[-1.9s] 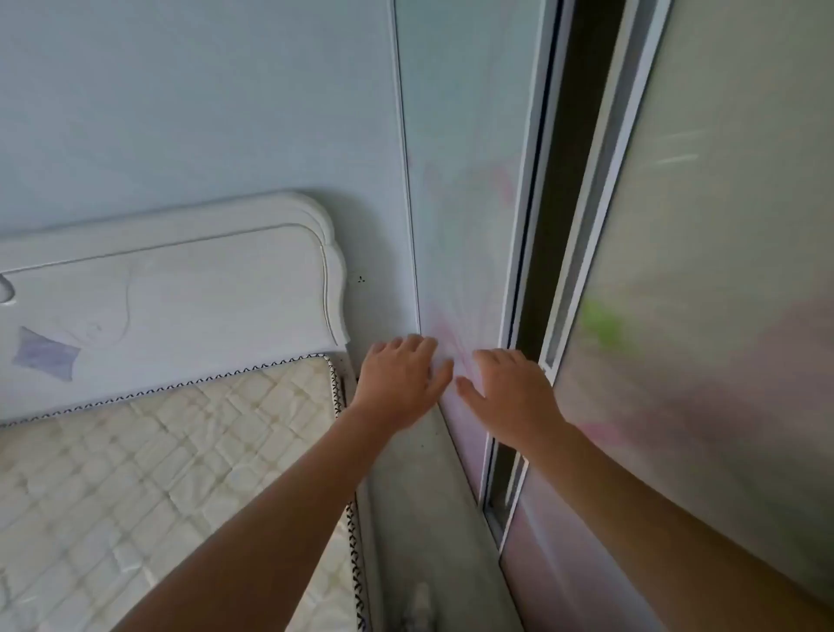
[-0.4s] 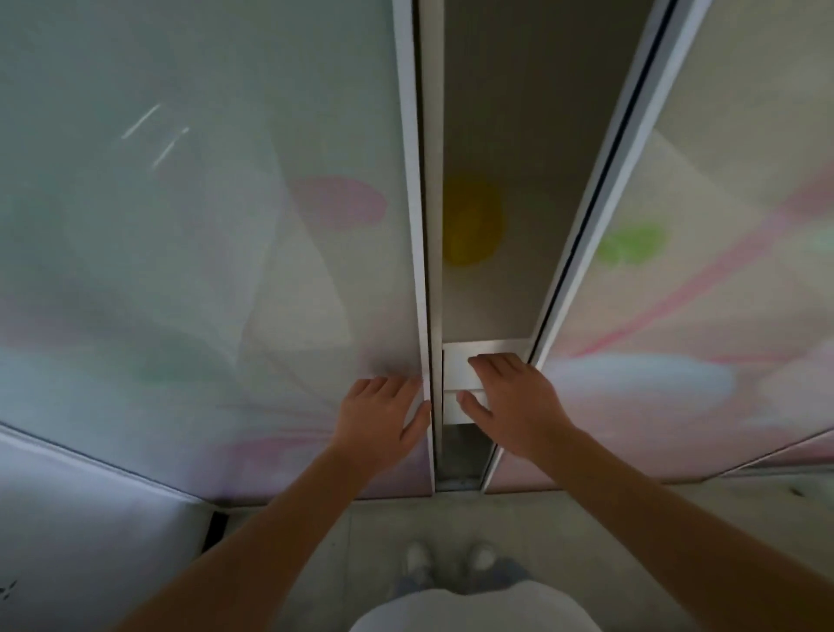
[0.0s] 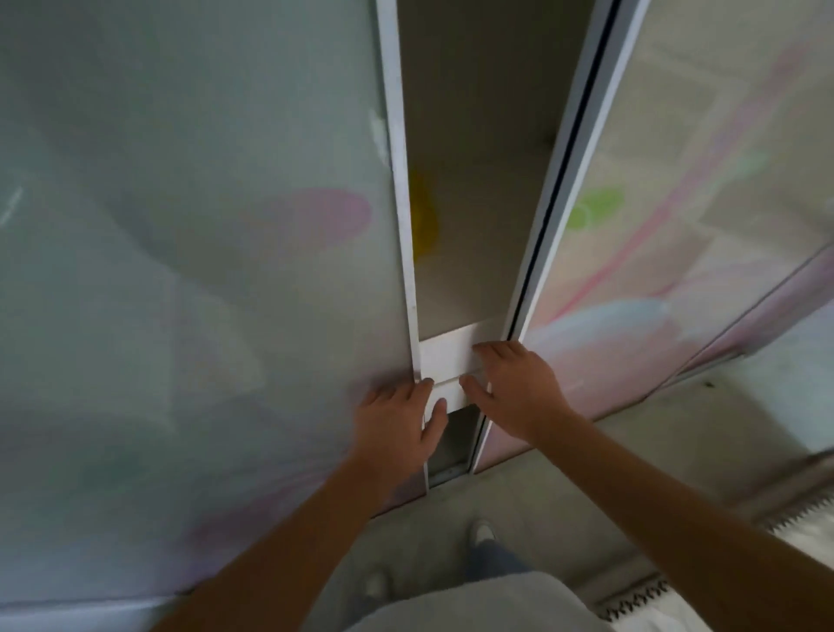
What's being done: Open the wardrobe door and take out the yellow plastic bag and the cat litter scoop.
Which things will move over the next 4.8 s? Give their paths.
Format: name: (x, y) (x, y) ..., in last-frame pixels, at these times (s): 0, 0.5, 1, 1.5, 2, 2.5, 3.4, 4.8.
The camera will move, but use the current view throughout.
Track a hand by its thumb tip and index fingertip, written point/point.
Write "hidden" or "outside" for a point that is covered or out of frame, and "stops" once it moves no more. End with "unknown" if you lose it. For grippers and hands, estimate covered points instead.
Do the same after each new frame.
sliding wardrobe door with pink and green pattern: (658, 215) (658, 215) (658, 215) (675, 192) (732, 171) (773, 169) outside outside
left hand: (438, 402)/(428, 390) (486, 399)/(482, 366) (544, 288)/(513, 240) (553, 250)/(542, 231) (534, 275)/(536, 270) (527, 308)/(543, 282) (631, 270)/(626, 256) (665, 253)/(657, 254)
right hand: (465, 375)/(478, 347) (510, 362)/(544, 349) (531, 339)/(579, 324) (521, 309)/(583, 293) (563, 298)/(597, 288) (618, 284)/(648, 267) (749, 238)/(757, 236) (781, 230)/(824, 217)

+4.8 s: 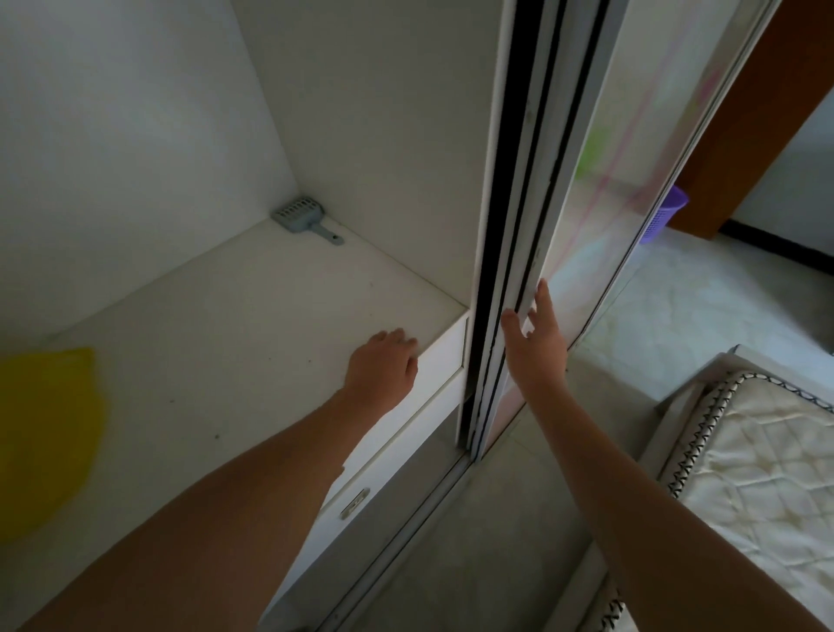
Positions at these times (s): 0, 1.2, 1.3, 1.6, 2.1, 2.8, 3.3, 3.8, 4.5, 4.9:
sliding wardrobe door with pink and green pattern: (612, 182) (608, 139) (608, 139) (608, 139) (608, 139) hidden hidden hidden hidden hidden
left hand: (411, 357)/(407, 355) (298, 330)/(289, 326) (285, 322)/(276, 319) (274, 318)/(258, 306) (159, 396)/(130, 388) outside (21, 415)/(1, 427) (186, 286)/(173, 296) (213, 265)/(201, 271) (217, 290)/(207, 298)
right hand: (506, 309)/(543, 279) (337, 332)/(363, 298) (321, 324)/(345, 289) (312, 321)/(327, 277) (195, 386)/(201, 337) (36, 426)/(40, 376) (69, 391)/(72, 350) (243, 257)/(252, 233) (303, 247)/(315, 227) (317, 243)/(315, 239)

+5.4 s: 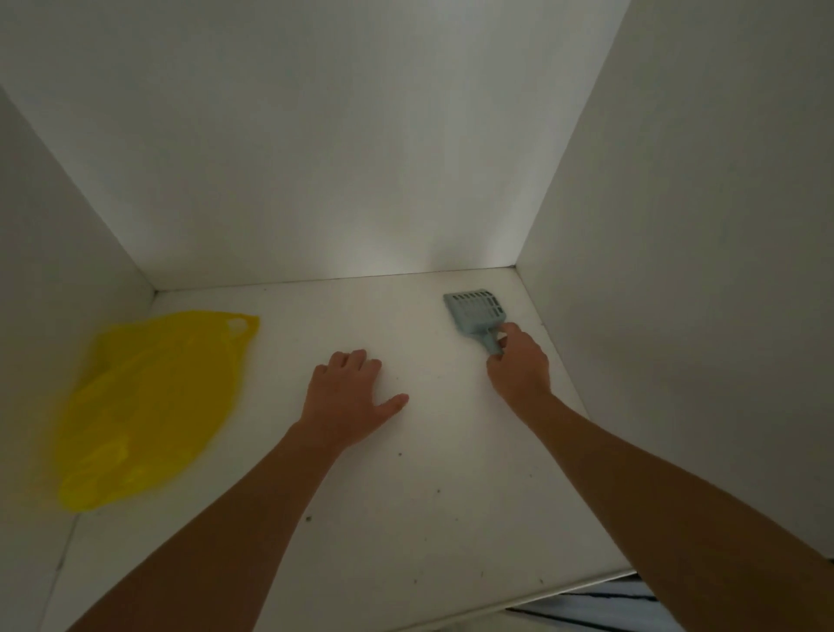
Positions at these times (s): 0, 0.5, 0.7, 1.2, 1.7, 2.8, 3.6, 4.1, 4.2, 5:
yellow plastic bag: (154, 404) (154, 404) (154, 404) (154, 404) (154, 404) (191, 389) (187, 421) (213, 383) (215, 379) (218, 393)
gray-blue cat litter scoop: (480, 319) (456, 340) (438, 344) (358, 362) (311, 374) (331, 358) (347, 350) (373, 298) (380, 298) (371, 349)
left hand: (403, 394)/(373, 364) (407, 419)/(376, 360) (387, 428)/(353, 371) (341, 453)/(308, 397) (256, 443)/(241, 426) (231, 400)/(189, 362) (209, 423)/(182, 393) (223, 390)/(180, 377) (228, 387)/(186, 377) (229, 402)/(200, 383)
right hand: (497, 356)/(498, 333) (466, 382)/(474, 369) (460, 381)/(463, 378) (397, 410)/(394, 387) (359, 417)/(354, 401) (364, 386)/(369, 379) (390, 388)/(396, 381) (433, 347)/(437, 343) (439, 348)/(444, 344) (396, 426)/(406, 417)

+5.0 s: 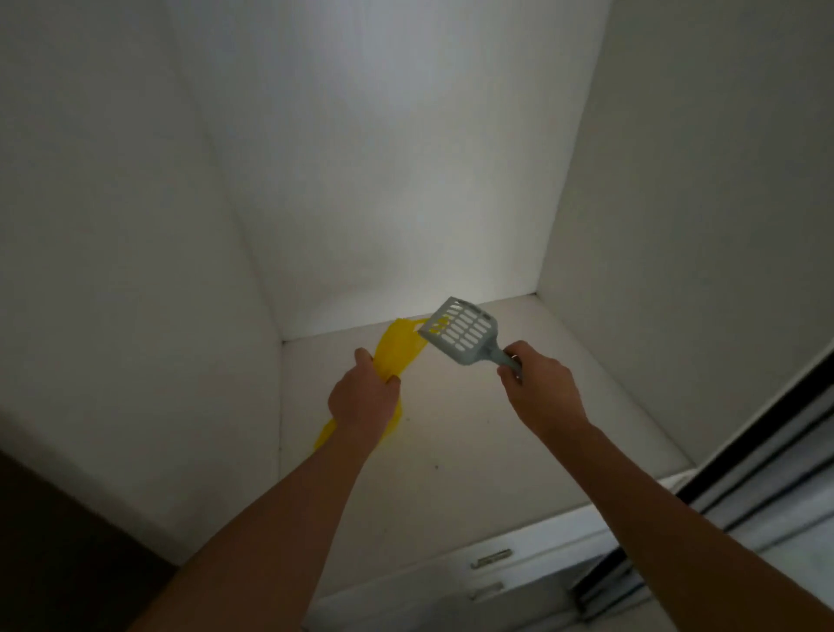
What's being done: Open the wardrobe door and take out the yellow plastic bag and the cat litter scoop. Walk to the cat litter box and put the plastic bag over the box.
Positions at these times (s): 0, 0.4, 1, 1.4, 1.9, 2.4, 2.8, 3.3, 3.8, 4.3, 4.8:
yellow plastic bag: (384, 369) (487, 399) (703, 486) outside outside outside outside outside outside outside outside
gray-blue cat litter scoop: (468, 335) (585, 379) outside outside outside outside outside outside outside outside outside
left hand: (389, 376)/(369, 367) (492, 408)/(474, 389) (707, 498)/(700, 455) outside outside outside outside outside outside outside outside
right hand: (502, 364)/(505, 361) (623, 424)/(626, 413) outside outside outside outside outside outside outside outside outside

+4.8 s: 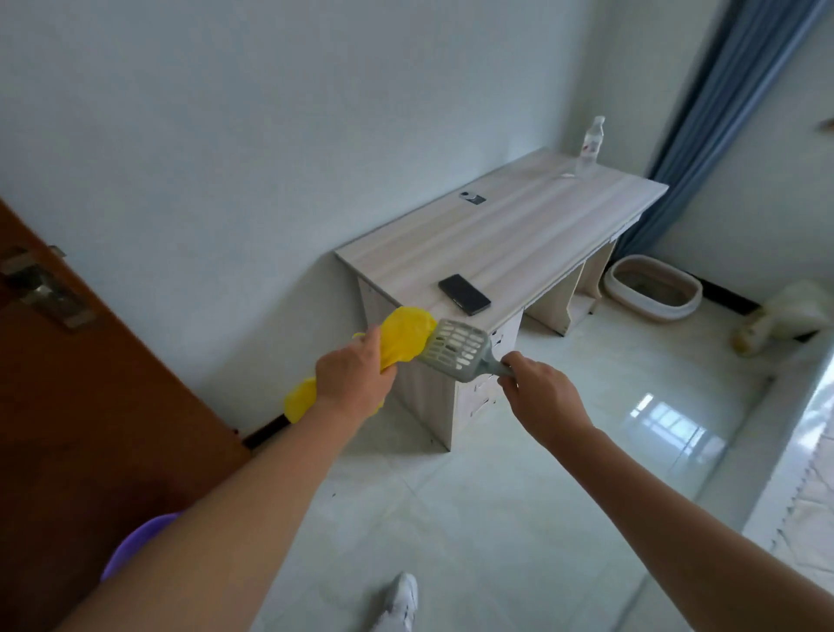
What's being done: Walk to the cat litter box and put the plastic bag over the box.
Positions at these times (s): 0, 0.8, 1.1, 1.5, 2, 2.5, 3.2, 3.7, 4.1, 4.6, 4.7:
yellow plastic bag: (382, 349) (581, 260) (618, 235) (641, 206) (697, 168) (726, 166) (709, 192) (678, 246) (674, 260) (679, 256) (680, 258)
gray-blue cat litter scoop: (464, 353) (660, 290) (705, 254) (720, 216) (768, 181) (790, 176) (763, 203) (710, 263) (703, 268) stops
left hand: (391, 363)/(371, 339) (580, 269)/(572, 250) (622, 242)/(607, 228) (643, 212)/(632, 201) (696, 172)/(687, 163) (726, 170)/(715, 163) (709, 195)/(701, 191) (679, 248)/(671, 243) (674, 262)/(667, 258) (681, 258)/(675, 255) (682, 259)/(675, 257)
right hand: (505, 377)/(510, 373) (684, 322)/(690, 321) (725, 282)/(729, 285) (739, 237)/(741, 240) (785, 198)/(787, 200) (811, 188)/(813, 191) (778, 208)/(780, 210) (719, 270)/(721, 271) (708, 278)/(710, 278) stops

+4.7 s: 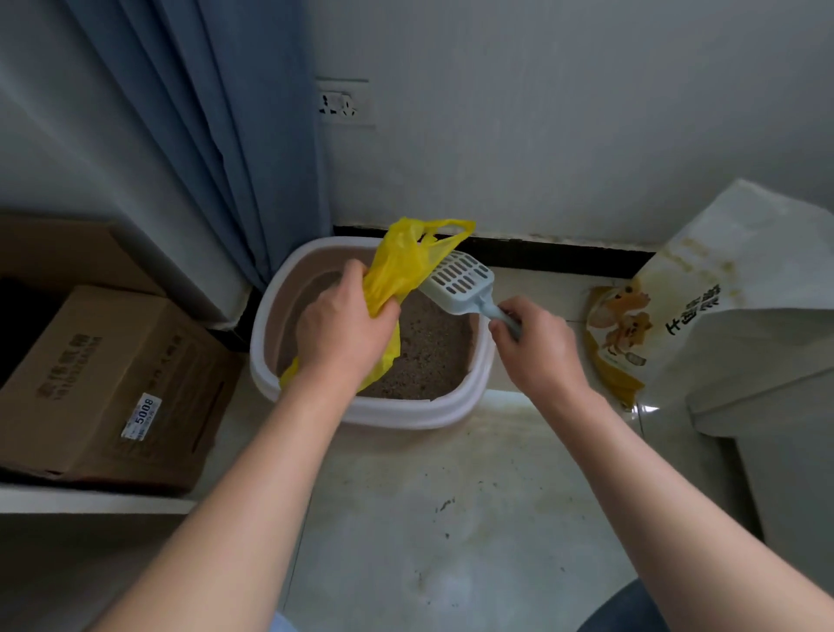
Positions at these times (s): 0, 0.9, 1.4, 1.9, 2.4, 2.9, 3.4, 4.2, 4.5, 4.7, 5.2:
yellow plastic bag: (386, 287) (316, 303) (320, 318) (327, 312) (429, 295) (504, 320) (494, 345) (466, 358) (487, 356) (491, 353) (500, 375)
gray-blue cat litter scoop: (464, 287) (409, 344) (417, 368) (413, 370) (443, 384) hidden hidden hidden hidden hidden hidden
left hand: (393, 293)/(368, 288) (330, 309)/(299, 296) (332, 324)/(304, 310) (338, 318)/(311, 303) (429, 288)/(424, 284) (487, 346)/(506, 325) (473, 355)/(464, 326) (444, 312)/(436, 312) (437, 332)/(442, 309) (444, 340)/(456, 330) (460, 356)/(472, 346)
right hand: (497, 319)/(498, 311) (439, 347)/(440, 343) (438, 373)/(443, 368) (427, 371)/(437, 368) (480, 299)/(467, 310) (506, 309)/(502, 310) (524, 311)/(520, 311) (500, 313)/(510, 301) (553, 316)/(562, 301) (532, 324)/(594, 252) (563, 353)/(562, 340)

